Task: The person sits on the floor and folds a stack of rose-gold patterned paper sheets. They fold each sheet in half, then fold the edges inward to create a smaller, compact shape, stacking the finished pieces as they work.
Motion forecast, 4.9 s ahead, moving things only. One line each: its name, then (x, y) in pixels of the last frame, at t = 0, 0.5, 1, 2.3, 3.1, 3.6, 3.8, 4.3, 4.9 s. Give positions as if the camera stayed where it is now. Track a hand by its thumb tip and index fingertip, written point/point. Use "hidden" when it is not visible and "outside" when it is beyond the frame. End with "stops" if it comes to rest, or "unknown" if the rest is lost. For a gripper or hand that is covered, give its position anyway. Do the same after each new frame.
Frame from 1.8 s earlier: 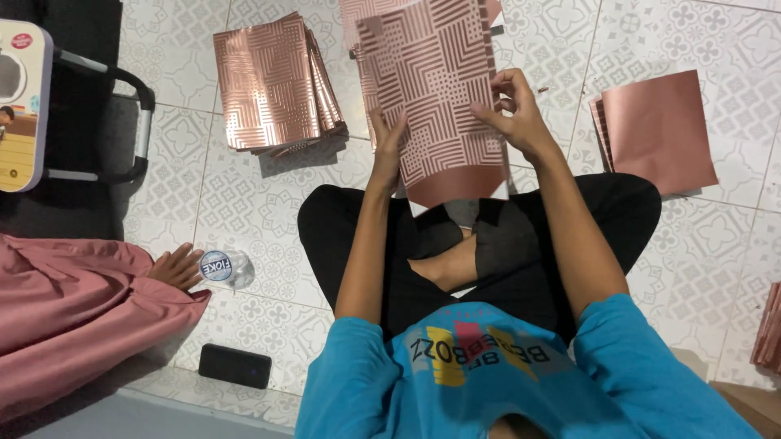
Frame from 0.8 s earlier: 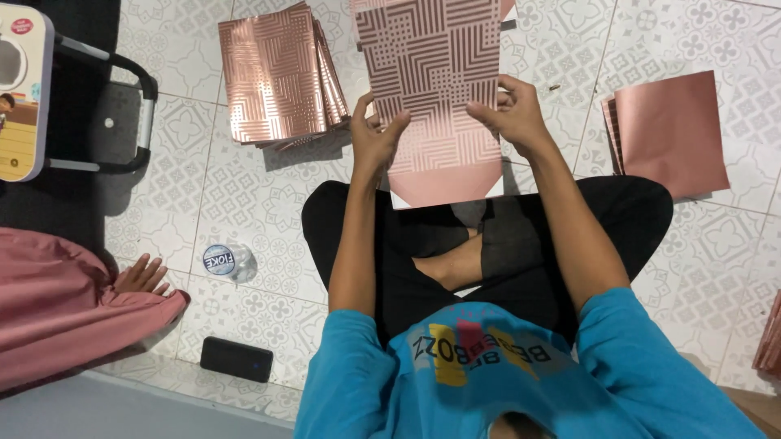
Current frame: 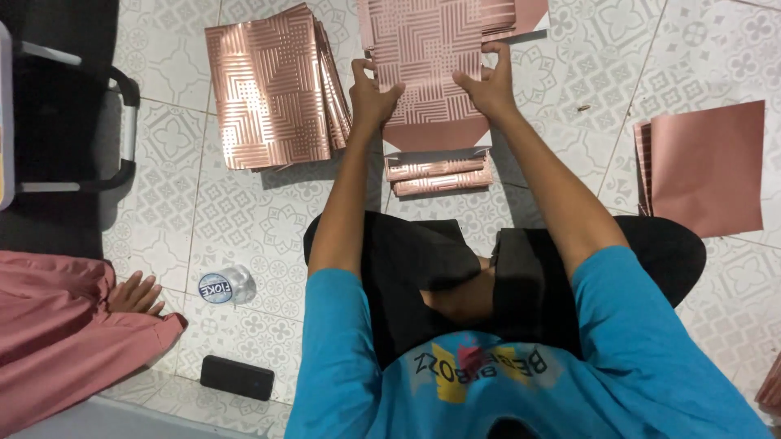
rose-gold patterned paper sheet: (430, 71) (425, 80) (428, 84) (429, 84) (430, 82) (435, 91) (435, 114) (437, 115) (440, 123)
left hand: (401, 84)/(374, 71) (401, 94)/(399, 102) (412, 114)/(405, 109) (426, 156)/(406, 102) (404, 121)/(389, 95) (395, 126)/(366, 102) (393, 155)/(372, 121) (415, 148)/(401, 135) (412, 159)/(397, 158)
right hand: (454, 74)/(481, 55) (447, 86)/(449, 84) (446, 107)/(445, 96) (453, 151)/(448, 87) (467, 88)/(480, 73) (486, 87)/(485, 73) (487, 107)/(501, 95) (472, 135)/(497, 114) (474, 142)/(471, 140)

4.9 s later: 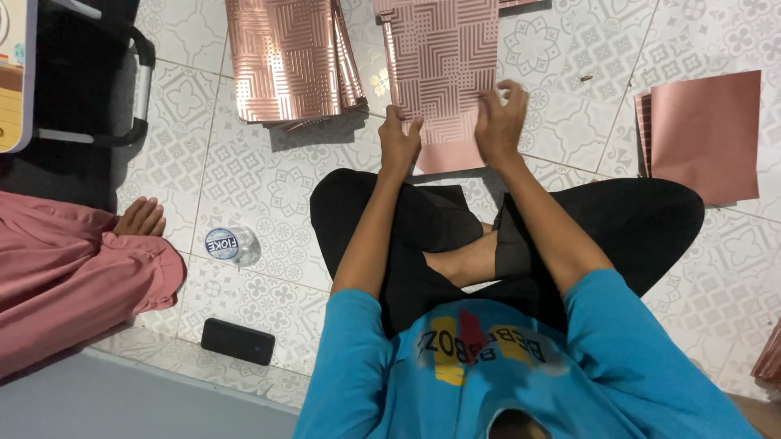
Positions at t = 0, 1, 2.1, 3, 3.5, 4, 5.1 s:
rose-gold patterned paper sheet: (447, 83) (434, 89) (437, 88) (435, 87) (439, 87) (439, 88) (460, 115)
left hand: (417, 120)/(403, 119) (420, 144)/(418, 121) (436, 150)/(416, 122) (456, 149)/(452, 117) (467, 147)/(459, 110) (466, 143)/(457, 111) (420, 113)/(387, 72)
right hand: (479, 102)/(476, 101) (413, 122)/(414, 90) (442, 86)/(449, 56) (451, 129)/(451, 100) (447, 60)/(464, 27) (453, 75)/(465, 46) (511, 137)/(554, 83)

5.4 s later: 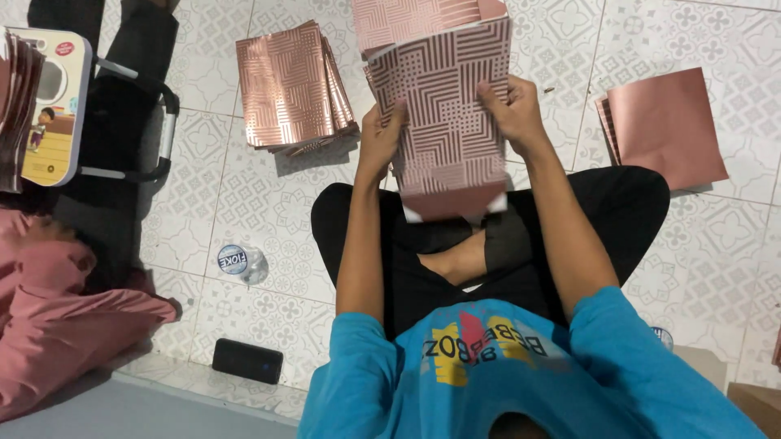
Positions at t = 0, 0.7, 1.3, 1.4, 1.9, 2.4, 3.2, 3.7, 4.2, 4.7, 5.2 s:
rose-gold patterned paper sheet: (444, 119) (453, 142) (443, 116) (439, 113) (446, 88) (426, 81) (422, 84) (424, 87) (421, 87) (430, 88) (429, 88)
left hand: (401, 100)/(410, 104) (388, 80)/(405, 104) (395, 77)/(391, 77) (399, 78)/(393, 74) (375, 88)/(361, 67) (431, 89)/(397, 36) (422, 117)/(417, 87) (396, 116)/(404, 109) (412, 130)/(402, 109) (423, 141)/(382, 119) (416, 118)/(405, 80)
right hand: (478, 85)/(478, 96) (481, 56)/(492, 88) (458, 98)/(465, 99) (458, 102)/(463, 105) (476, 93)/(503, 60) (445, 95)/(420, 99) (447, 117)/(428, 79) (455, 131)/(437, 119) (463, 132)/(446, 132) (459, 139)/(482, 108) (457, 118)/(456, 85)

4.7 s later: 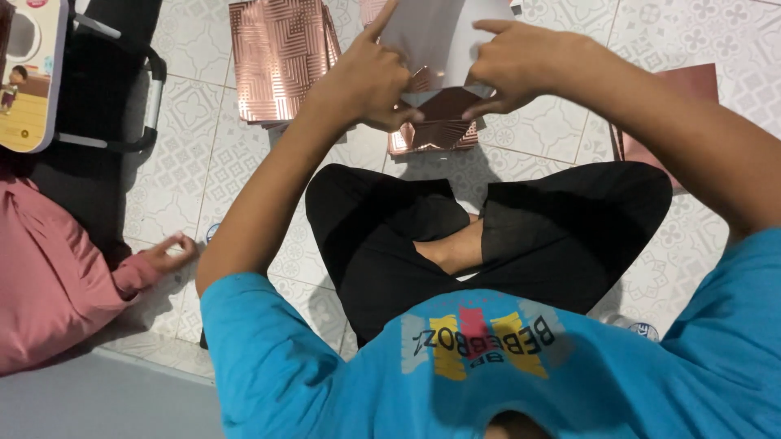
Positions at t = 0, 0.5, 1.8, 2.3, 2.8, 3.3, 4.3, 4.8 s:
rose-gold patterned paper sheet: (439, 67) (438, 67) (446, 63) (448, 63) (440, 62) (421, 60) (427, 67) (430, 63)
left hand: (429, 124)/(385, 98) (422, 99)/(414, 56) (442, 128)/(443, 78) (445, 111)/(433, 76) (438, 111)/(425, 67) (418, 109)/(411, 87) (421, 102)/(423, 93) (413, 99)/(415, 92)
right hand: (467, 124)/(492, 92) (466, 102)/(467, 66) (444, 88)/(398, 69) (435, 103)/(406, 73) (465, 94)/(437, 48) (457, 98)/(458, 73) (438, 99)/(435, 92) (433, 96)/(433, 92)

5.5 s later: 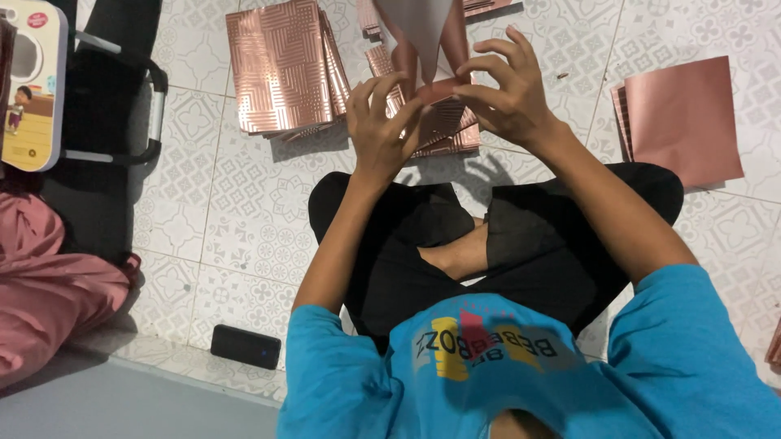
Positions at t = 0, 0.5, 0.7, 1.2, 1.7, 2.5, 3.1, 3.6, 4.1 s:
rose-gold patterned paper sheet: (427, 71) (430, 76) (428, 88) (430, 117) (455, 88) (431, 118) (461, 110) (445, 105) (451, 131)
left hand: (429, 107)/(420, 99) (447, 101)/(387, 59) (449, 116)/(414, 76) (449, 143)/(429, 89) (431, 105)/(416, 83) (434, 134)/(436, 123) (467, 150)/(448, 111) (447, 141)/(449, 112) (433, 140)/(445, 128)
right hand: (452, 91)/(454, 90) (469, 66)/(468, 68) (475, 72)/(468, 73) (459, 85)/(462, 82) (450, 106)/(447, 112) (467, 121)/(476, 107) (473, 99)/(484, 104) (482, 103)/(481, 107) (474, 114)/(474, 116)

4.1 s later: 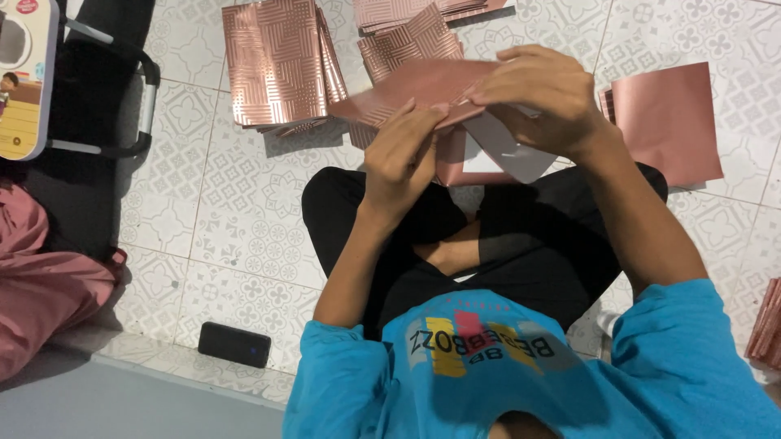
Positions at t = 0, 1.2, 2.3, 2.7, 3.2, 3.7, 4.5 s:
rose-gold patterned paper sheet: (449, 116) (458, 108) (469, 129) (460, 137) (473, 148) (474, 146) (475, 137)
left hand: (431, 126)/(443, 114) (425, 122)/(437, 102) (435, 122)/(444, 97) (444, 108)/(446, 101) (442, 102)/(445, 98) (441, 94)/(439, 92) (435, 102)/(436, 99)
right hand: (472, 99)/(473, 100) (482, 71)/(486, 77) (464, 94)/(468, 90) (464, 96)/(456, 93) (453, 93)/(454, 88) (455, 83)/(457, 83) (467, 73)/(471, 76)

